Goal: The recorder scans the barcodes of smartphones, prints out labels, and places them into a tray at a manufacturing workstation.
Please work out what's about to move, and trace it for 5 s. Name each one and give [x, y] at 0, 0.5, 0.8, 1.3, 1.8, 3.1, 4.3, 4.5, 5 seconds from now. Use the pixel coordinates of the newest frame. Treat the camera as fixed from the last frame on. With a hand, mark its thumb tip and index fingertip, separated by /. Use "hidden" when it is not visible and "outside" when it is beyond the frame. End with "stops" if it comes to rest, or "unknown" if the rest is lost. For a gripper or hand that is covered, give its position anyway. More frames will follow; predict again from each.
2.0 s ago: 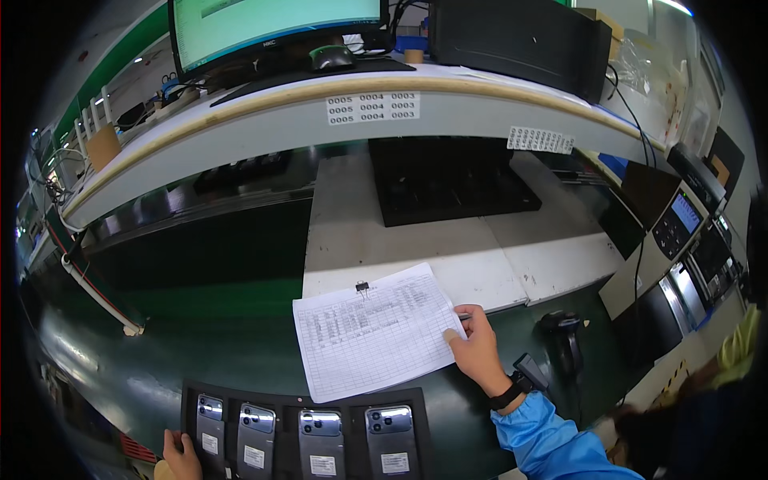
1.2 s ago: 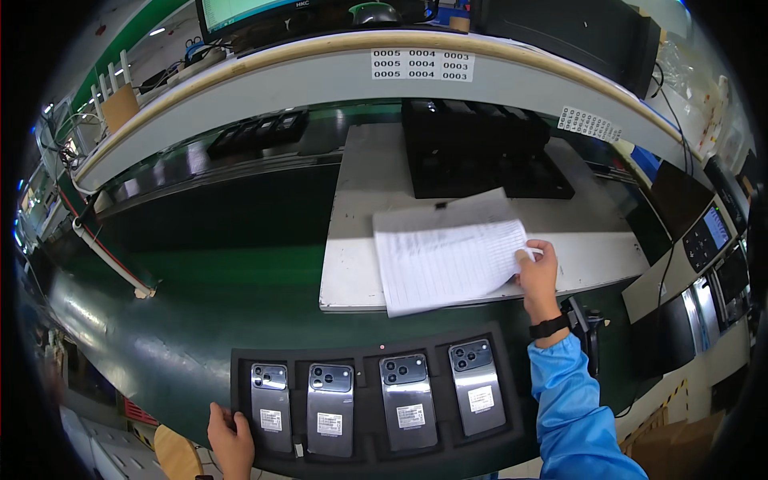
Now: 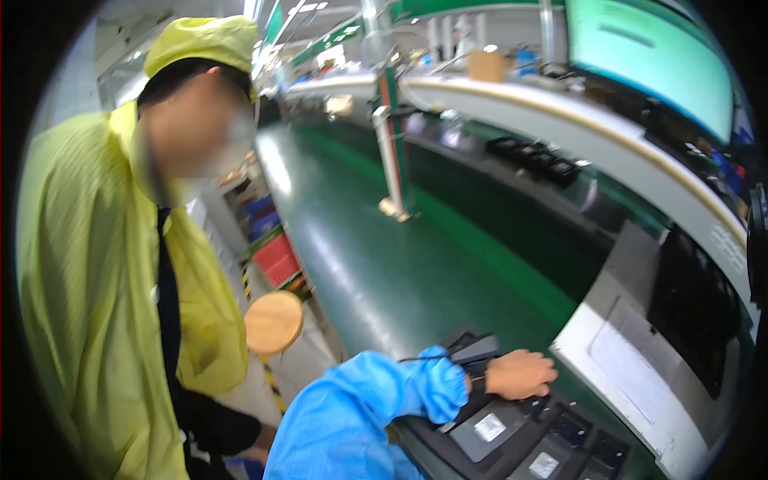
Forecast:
black foam phone tray: [524, 442] [579, 428] [571, 360] [501, 363] [501, 369] [528, 405] stops
black barcode scanner: outside outside outside outside outside [601, 474] outside stops
gray smartphone with sticker: [457, 384] [457, 384] [457, 384] [457, 384] [457, 384] [565, 456] [557, 457] [557, 455] [546, 456]
left hand: [542, 392]/[541, 380] [573, 383]/[571, 392] [529, 330]/[541, 334] [494, 417]/[492, 389] outside [614, 417]/[622, 413] [610, 424]/[614, 412] [611, 424]/[621, 411] [607, 422]/[622, 409]
right hand: outside [695, 407]/[689, 396] [663, 409]/[649, 398] [584, 477]/[596, 447] [572, 459]/[596, 422] outside [643, 471]/[667, 461] [652, 418]/[668, 412] [646, 396]/[665, 396]

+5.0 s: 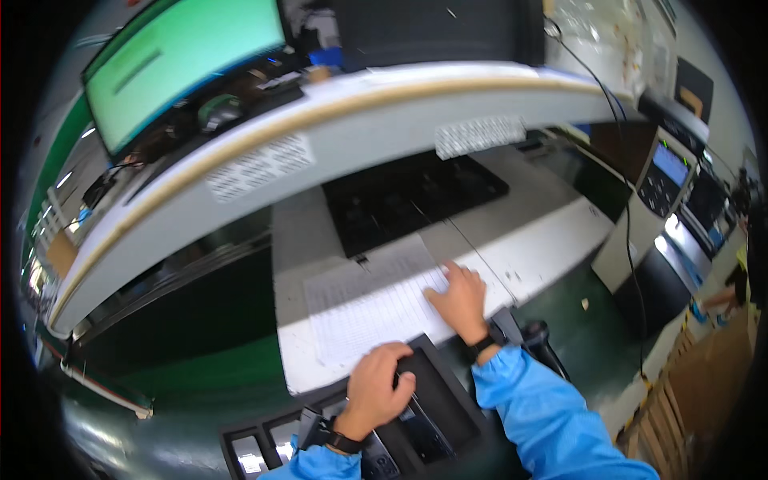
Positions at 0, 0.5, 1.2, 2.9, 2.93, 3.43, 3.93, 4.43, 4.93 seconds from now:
black barcode scanner: [536, 336] [536, 336] [536, 336] [536, 336] [536, 336] [536, 336] [536, 336] [536, 336] [430, 414]
gray smartphone with sticker: [422, 428] [422, 433] [422, 432] [423, 430] [422, 429] [419, 431] [423, 428] [427, 420] [416, 409]
white printed label: hidden hidden hidden [693, 230] [692, 237] [451, 424] [454, 418] stops
left hand: [411, 377]/[408, 354] [408, 379]/[406, 357] [411, 382]/[411, 365] [413, 373]/[405, 372] [413, 373]/[405, 372] [407, 373]/[404, 360] [416, 372]/[405, 363] [419, 377]/[412, 361] [351, 401]/[357, 391]
right hand: [432, 292]/[450, 267] [428, 296]/[446, 274] [431, 295]/[448, 277] [677, 237]/[673, 239] [675, 245]/[671, 248] [473, 442]/[478, 451] [475, 433]/[484, 437] [545, 371]/[562, 341] [443, 446]/[436, 441]

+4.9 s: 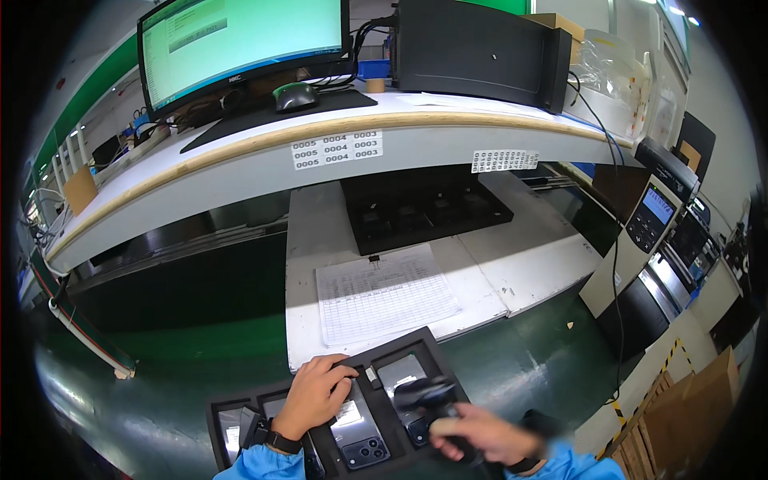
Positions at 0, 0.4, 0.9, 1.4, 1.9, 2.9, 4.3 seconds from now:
clipped stack of paper forms: [384, 294] [384, 294] [384, 294] [384, 294] [384, 294] [378, 296] [496, 77]
black barcode scanner: [426, 397] [390, 420] [533, 353] [535, 351] [520, 360] stops
gray smartphone with sticker: [355, 428] [354, 434] [353, 433] [344, 436] [337, 438] [346, 438] [344, 435]
left hand: [348, 384]/[355, 376] [350, 387]/[358, 378] [355, 385]/[350, 381] [351, 380]/[342, 378] [354, 376]/[345, 374] stops
right hand: [433, 432]/[425, 429] [391, 456]/[392, 441] [530, 374]/[533, 367] [529, 374]/[535, 366] [454, 285]/[450, 263] [385, 259]/[377, 240] [537, 54]/[532, 55]

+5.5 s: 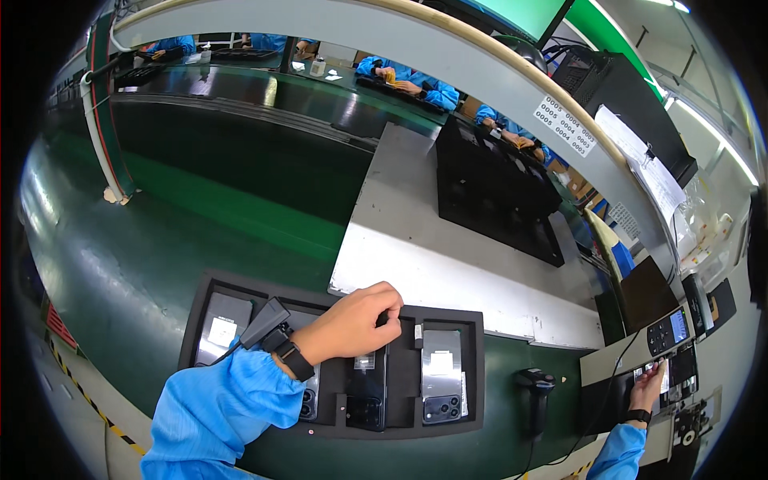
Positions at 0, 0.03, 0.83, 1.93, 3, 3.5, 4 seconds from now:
black barcode scanner: [536, 384] [536, 384] [536, 384] [379, 356] hidden [529, 366] hidden
gray smartphone with sticker: [367, 386] [366, 386] [351, 381] [397, 348] stops
gray smartphone with sticker: [302, 390] [302, 390] [302, 390] [302, 390] [319, 388] [367, 373] [374, 380]
white printed label: [661, 376] [662, 376] [383, 392] hidden hidden hidden hidden
left hand: [393, 322]/[385, 319] [392, 322]/[384, 319] [379, 317]/[381, 313] [290, 289]/[285, 275] [345, 288]/[345, 280] [380, 305]/[373, 275] [373, 314]/[369, 281]
right hand: [666, 361]/[658, 362] [666, 359]/[658, 362] [396, 420]/[409, 428] [387, 395]/[371, 377] [530, 386]/[534, 373] [518, 380]/[522, 373] [590, 389]/[579, 384]

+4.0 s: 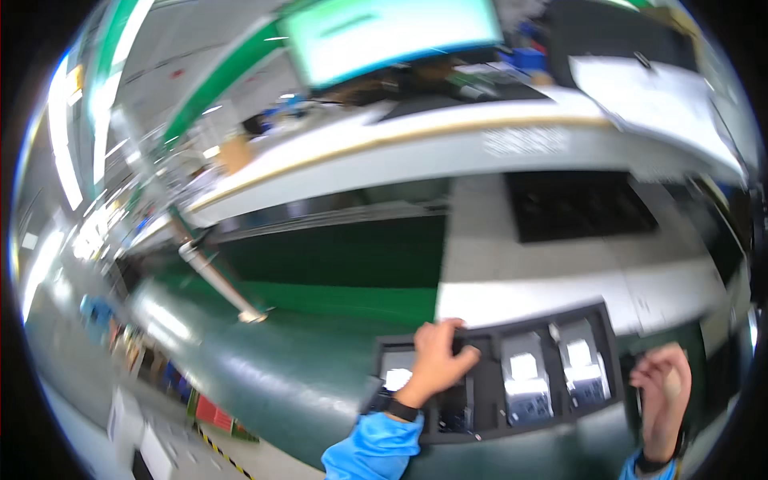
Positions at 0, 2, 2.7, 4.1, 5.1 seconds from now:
gray smartphone with sticker: [454, 402] [451, 391] [456, 390] [451, 396] [468, 395]
left hand: [478, 350]/[469, 324] [464, 350]/[458, 337] [468, 344]/[466, 334] [459, 345]/[462, 331] [491, 343]/[473, 315]

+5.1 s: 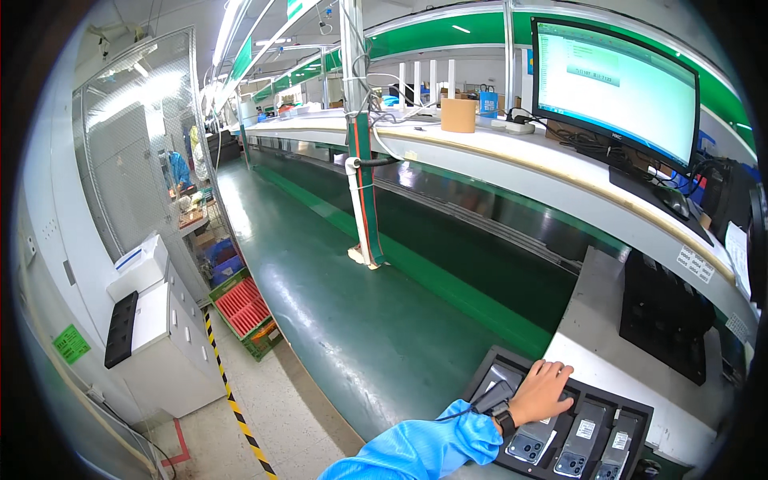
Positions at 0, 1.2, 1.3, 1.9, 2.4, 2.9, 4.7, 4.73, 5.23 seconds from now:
black barcode scanner: [649, 468] [631, 452] [654, 470] [647, 472] [645, 475] [647, 475] stops
gray smartphone with sticker: [533, 432] [557, 418] stops
gray smartphone with sticker: [494, 386] [492, 405] [494, 408] hidden hidden [507, 372] [492, 400] [495, 400] [501, 402]
left hand: [566, 399]/[568, 369] [511, 395]/[518, 356] [512, 395]/[520, 355] [503, 373]/[515, 347] [500, 373]/[512, 358] [504, 373]/[517, 355] [511, 380]/[515, 351] [512, 380]/[517, 351] [522, 374]/[527, 344]
right hand: outside [608, 475]/[615, 469] outside outside stops

